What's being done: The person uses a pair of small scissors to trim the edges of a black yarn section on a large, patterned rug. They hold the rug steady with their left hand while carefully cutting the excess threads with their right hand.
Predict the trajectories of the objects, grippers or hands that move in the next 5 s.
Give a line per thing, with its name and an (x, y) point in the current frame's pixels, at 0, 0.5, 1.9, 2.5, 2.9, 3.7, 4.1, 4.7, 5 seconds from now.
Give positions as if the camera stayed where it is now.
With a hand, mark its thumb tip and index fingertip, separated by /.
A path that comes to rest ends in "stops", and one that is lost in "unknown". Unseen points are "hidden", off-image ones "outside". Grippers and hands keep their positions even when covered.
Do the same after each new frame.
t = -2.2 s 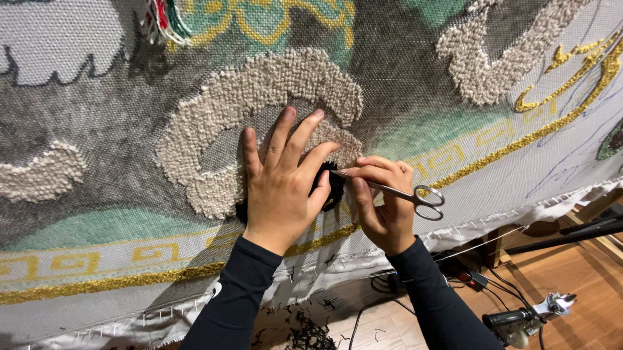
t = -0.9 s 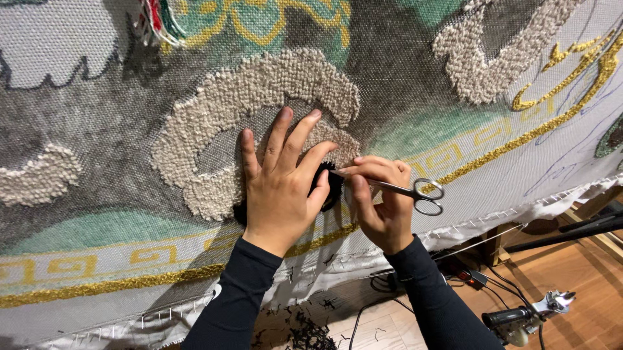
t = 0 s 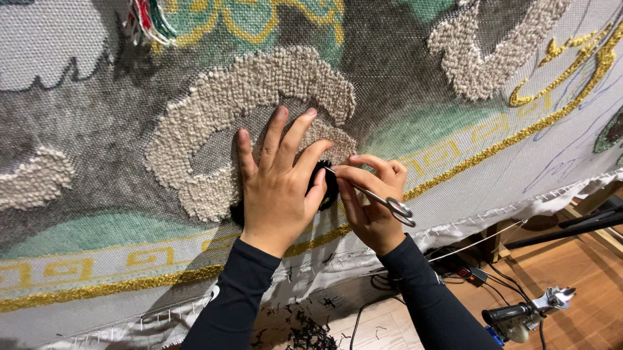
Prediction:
small silver scissors: (375, 196) (378, 196) (381, 194) (391, 193) (388, 193) (387, 196) (389, 200) (377, 204) (382, 203)
left hand: (323, 172)/(327, 149) (324, 173)/(328, 149) (326, 175)/(327, 149) (329, 177)/(327, 150) (333, 179)/(329, 147) (334, 183)/(328, 148) (337, 199)/(329, 148) (332, 200)/(330, 147) (331, 193)/(331, 150)
right hand: (341, 178)/(339, 172) (342, 177)/(341, 170) (343, 176)/(342, 169) (352, 177)/(349, 173) (350, 177)/(349, 169) (349, 179)/(347, 173) (353, 184)/(351, 179) (341, 182)/(339, 177) (345, 186)/(343, 179)

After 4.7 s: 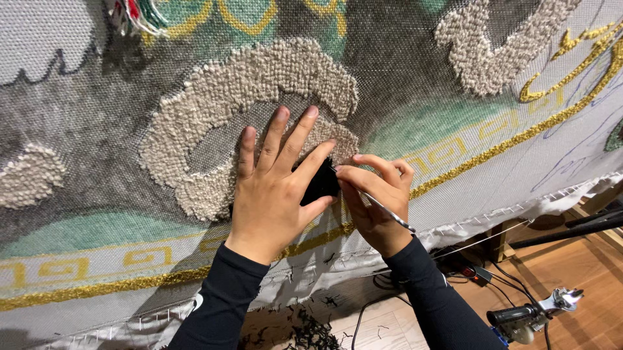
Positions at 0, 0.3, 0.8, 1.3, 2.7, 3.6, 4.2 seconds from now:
left hand: (334, 200)/(331, 145) (332, 193)/(332, 148) (318, 176)/(320, 151) (320, 182)/(319, 152) (317, 172)/(320, 151) (314, 172)/(320, 151) unknown

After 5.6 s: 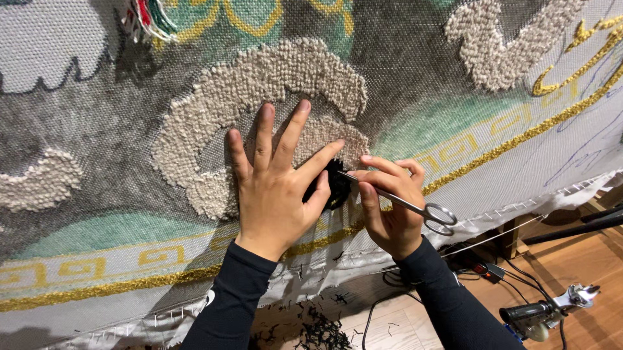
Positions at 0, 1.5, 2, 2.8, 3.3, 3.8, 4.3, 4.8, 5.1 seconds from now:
small silver scissors: (402, 201) (385, 195) (398, 194) (387, 196) (391, 197) (390, 192) (384, 197) (385, 192) (385, 191)
right hand: (363, 182)/(363, 177) (346, 174)/(347, 170) (354, 176)/(352, 171) (345, 176)/(345, 169) (348, 176)/(348, 170) (348, 175)/(346, 169) (341, 174)/(342, 169) stops

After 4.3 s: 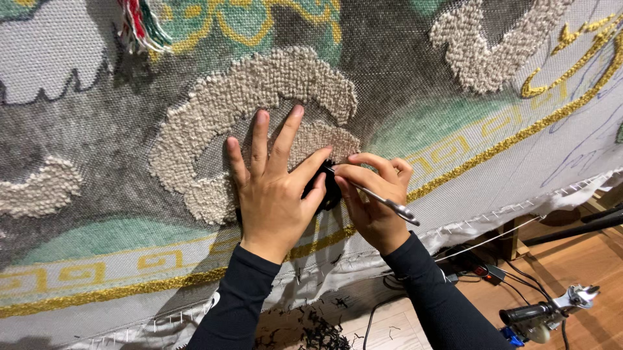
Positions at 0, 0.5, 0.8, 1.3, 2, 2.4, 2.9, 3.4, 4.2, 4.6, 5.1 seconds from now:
small silver scissors: (380, 198) (380, 194) (380, 193) (381, 192) (390, 186) (375, 192) (433, 170) (439, 171) (416, 198) stops
left hand: (323, 175)/(328, 155) (323, 174)/(329, 154) (323, 175)/(328, 153) (324, 176)/(329, 155) (322, 176)/(327, 156) (323, 176)/(328, 153) (338, 198)/(330, 158) (348, 218)/(333, 177) (366, 219)/(355, 177) (367, 223)/(357, 178) (373, 220)/(357, 179)
right hand: (338, 177)/(338, 173) (339, 177)/(341, 172) (338, 178)/(339, 173) (338, 177)/(338, 173) (343, 176)/(341, 169) (334, 175)/(335, 169) (394, 170)/(388, 163) (400, 176)/(398, 161) (382, 188)/(380, 175) (378, 185)/(376, 172) (376, 187)/(373, 174)

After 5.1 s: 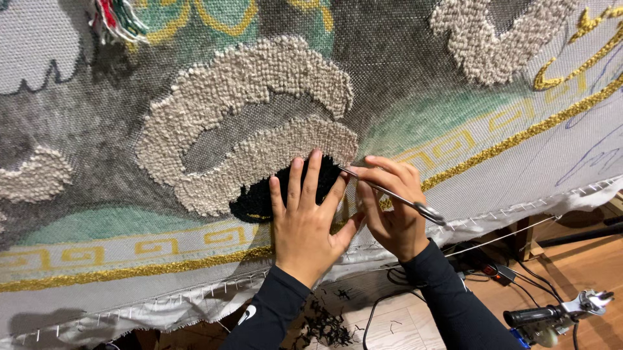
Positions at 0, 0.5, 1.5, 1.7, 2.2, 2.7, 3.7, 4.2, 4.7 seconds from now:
left hand: (360, 218)/(345, 174) (360, 219)/(345, 172) (359, 220)/(344, 174) (358, 218)/(344, 175) (352, 221)/(343, 175) (347, 218)/(338, 178) (343, 219)/(332, 179) (344, 223)/(333, 181) (347, 227)/(342, 184)
right hand: (362, 184)/(357, 170) (360, 180)/(356, 167) (355, 180)/(351, 169) (361, 181)/(358, 167) (358, 181)/(355, 167) (361, 182)/(356, 171) (354, 187)/(349, 176) stops

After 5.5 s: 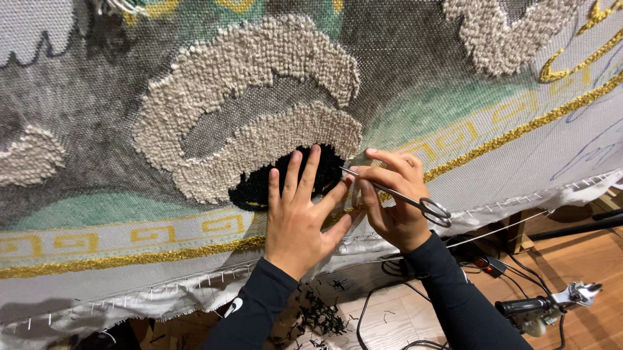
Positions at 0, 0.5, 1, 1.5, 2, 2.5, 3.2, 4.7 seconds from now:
small silver scissors: (402, 196) (385, 201) (398, 194) (397, 191) (396, 195) (429, 187) (423, 188) (418, 196)
left hand: (350, 218)/(349, 180) (348, 217)/(338, 193) (341, 209)/(334, 178) (338, 211)/(333, 184) (336, 210)/(332, 190) (338, 185)/(336, 167) (339, 182)/(334, 179) (343, 216)/(331, 214)
right hand: (363, 180)/(360, 173) (347, 180)/(348, 173) (359, 181)/(356, 174) (358, 181)/(354, 172) (359, 187)/(355, 180) (388, 180)/(383, 174) (383, 181)/(381, 177) (376, 185)/(373, 180)

